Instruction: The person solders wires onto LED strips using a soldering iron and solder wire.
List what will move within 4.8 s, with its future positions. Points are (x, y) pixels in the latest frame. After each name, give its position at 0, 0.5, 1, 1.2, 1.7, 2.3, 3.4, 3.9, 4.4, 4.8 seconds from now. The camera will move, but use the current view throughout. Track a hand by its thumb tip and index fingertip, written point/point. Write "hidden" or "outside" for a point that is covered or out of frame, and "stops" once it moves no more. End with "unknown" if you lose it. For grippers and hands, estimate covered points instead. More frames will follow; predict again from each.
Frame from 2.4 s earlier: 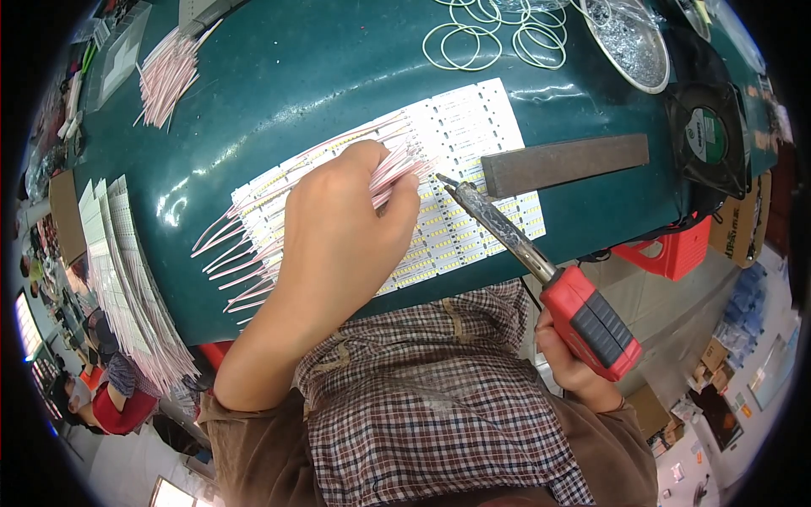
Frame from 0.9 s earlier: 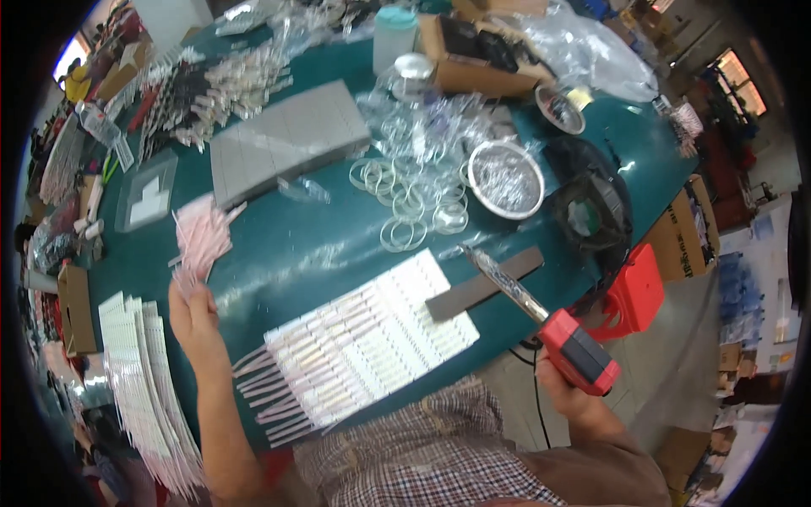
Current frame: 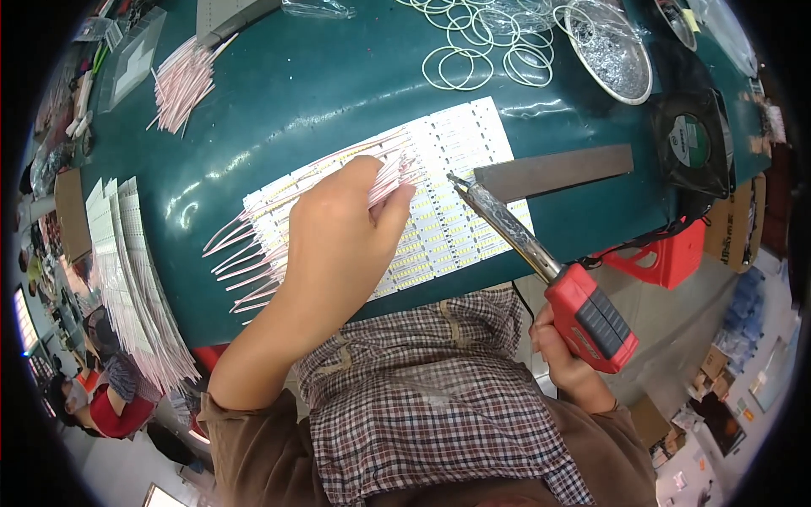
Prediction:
red soldering gun: (566, 286) (549, 284) (548, 283) (560, 285) (556, 289) (565, 291) (560, 298) (550, 295) (557, 300) (560, 301)
handful of pink and white wires: (390, 177) (395, 183) (396, 184) (398, 184) (401, 184) stops

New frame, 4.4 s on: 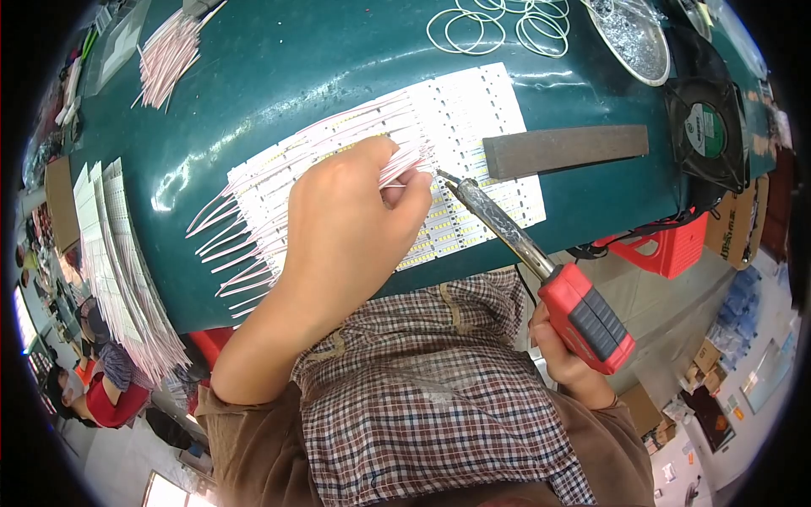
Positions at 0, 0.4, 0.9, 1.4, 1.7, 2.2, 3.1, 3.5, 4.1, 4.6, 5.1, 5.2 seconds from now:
handful of pink and white wires: (402, 162) (401, 163) (366, 133) (395, 178) (395, 180) (398, 178) (402, 177) (404, 179) (396, 173) (402, 198) (407, 193) (407, 193)
left hand: (418, 182)/(394, 185) (418, 178)/(392, 185) (374, 144)/(369, 145) (414, 187)/(400, 191) (418, 187)/(399, 197) (420, 188)/(389, 205) (420, 189)/(391, 190) (421, 189)/(391, 187) (407, 179)/(400, 187) (419, 199)/(399, 197) stops

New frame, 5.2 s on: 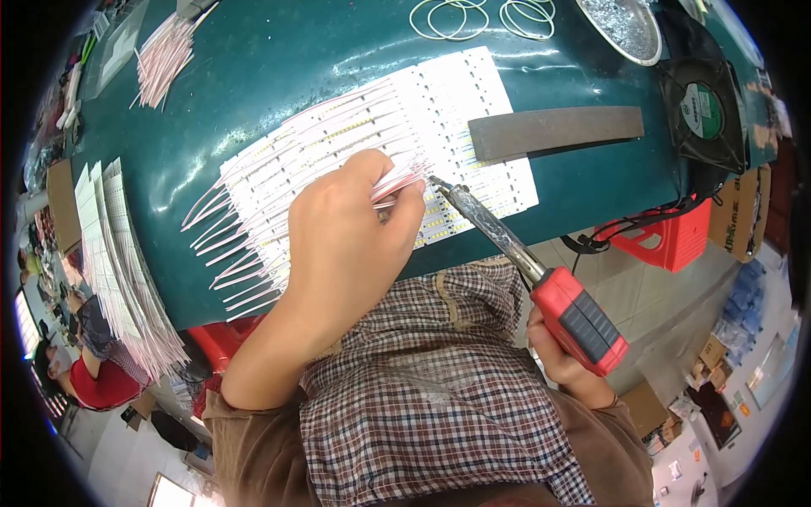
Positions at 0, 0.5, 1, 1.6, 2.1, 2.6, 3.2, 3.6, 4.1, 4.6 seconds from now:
red soldering gun: (554, 289) (560, 292) (556, 293) (571, 290) (574, 295) (567, 296) (562, 298) stops
handful of pink and white wires: (397, 181) (398, 178) (398, 178) (384, 162) (390, 196) (395, 192) (401, 194) stops
left hand: (414, 187)/(387, 192) (414, 187)/(388, 191) (416, 187)/(391, 186) (390, 172)/(383, 175) (403, 203)/(391, 210) (410, 202)/(396, 200) (413, 200)/(392, 209) stops

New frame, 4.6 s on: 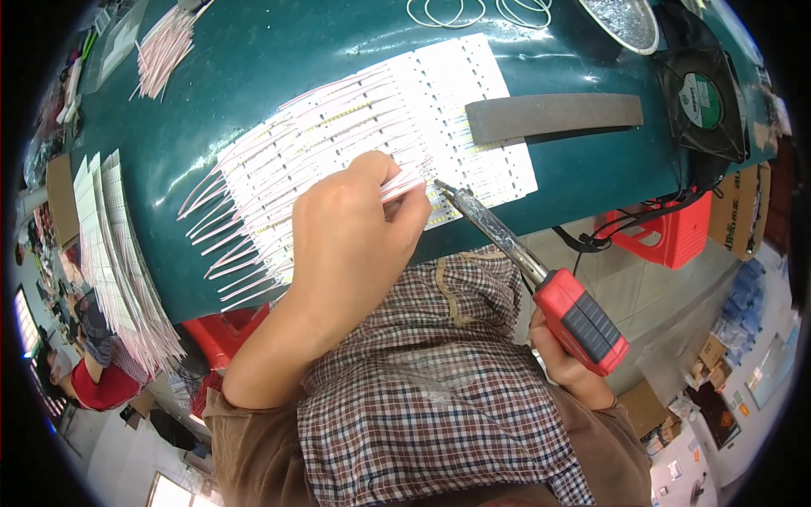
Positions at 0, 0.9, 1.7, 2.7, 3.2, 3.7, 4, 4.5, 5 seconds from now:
red soldering gun: (558, 292) (575, 297) (552, 294) (564, 302) (670, 311) (588, 307) (576, 308) (565, 308) (561, 306)
handful of pink and white wires: (402, 183) (391, 193) (401, 189) (404, 187) (386, 174) (385, 196) (395, 196) (402, 202) (402, 198)
left hand: (414, 192)/(391, 193) (401, 194)/(389, 187) (418, 197)/(392, 199) (421, 197)/(395, 197) (392, 177)/(393, 189) (410, 201)/(386, 198) (411, 209)/(393, 205) (410, 219)/(394, 204) (414, 212)/(393, 210)
right hand: (520, 334)/(528, 316) (531, 337)/(539, 322) (520, 333)/(530, 317) (529, 335)/(539, 319) (618, 328)/(622, 325) (543, 346)/(549, 333) (534, 346)/(542, 334) (526, 345)/(536, 330) (522, 345)/(533, 325)

